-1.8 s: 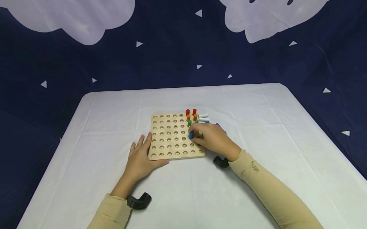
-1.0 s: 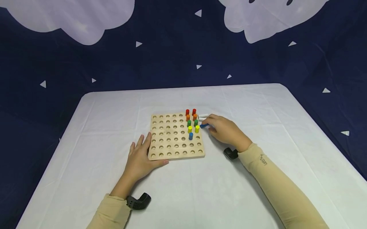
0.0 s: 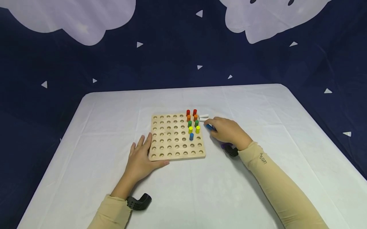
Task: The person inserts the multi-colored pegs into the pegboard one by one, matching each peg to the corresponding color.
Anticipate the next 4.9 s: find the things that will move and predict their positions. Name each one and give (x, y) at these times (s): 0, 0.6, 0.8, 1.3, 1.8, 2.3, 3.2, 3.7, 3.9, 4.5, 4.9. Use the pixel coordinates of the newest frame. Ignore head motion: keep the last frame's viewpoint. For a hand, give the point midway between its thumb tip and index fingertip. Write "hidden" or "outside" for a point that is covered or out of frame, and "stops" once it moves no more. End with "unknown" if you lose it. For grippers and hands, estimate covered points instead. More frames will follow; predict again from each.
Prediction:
blue peg: (210, 127) (206, 127) (203, 128) (200, 133) (199, 136) stops
purple peg: (224, 146) (224, 146) (224, 146) (226, 146) (227, 147) (228, 147) (216, 133) (204, 139) (199, 142) (194, 141) (193, 142)
right hand: (208, 128) (205, 128) (203, 131) (200, 137) (201, 137) (225, 149) (215, 135) (203, 142) (199, 144) (193, 144) (192, 145)

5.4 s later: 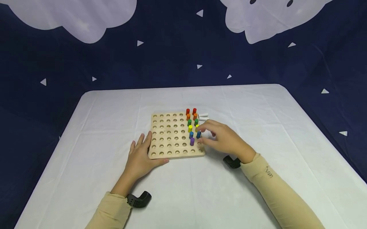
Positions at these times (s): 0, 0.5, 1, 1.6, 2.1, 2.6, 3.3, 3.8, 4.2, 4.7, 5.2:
purple peg: (221, 132) (220, 132) (214, 130) (200, 138) (200, 141) stops
white peg: (204, 119) (204, 119) (204, 119) (204, 119) (204, 119) (204, 119) (206, 121) (211, 128) (205, 136) (193, 147) (192, 148)
right hand: (199, 136) (220, 131) (212, 133) (199, 141) (200, 145) (203, 128) (206, 127) (209, 129) (204, 139) (194, 150) (194, 150)

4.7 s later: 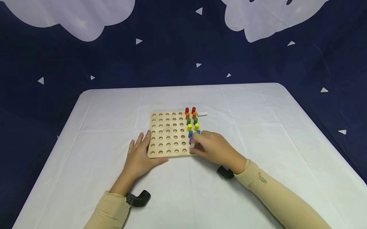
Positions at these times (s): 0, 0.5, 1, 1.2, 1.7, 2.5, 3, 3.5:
white peg: (202, 114) (202, 114) (202, 114) (202, 114) (204, 116) (208, 126) (203, 145) (201, 148)
right hand: (193, 149) (194, 149) (193, 151) (195, 137) (204, 118) (207, 129) (204, 146) (201, 150)

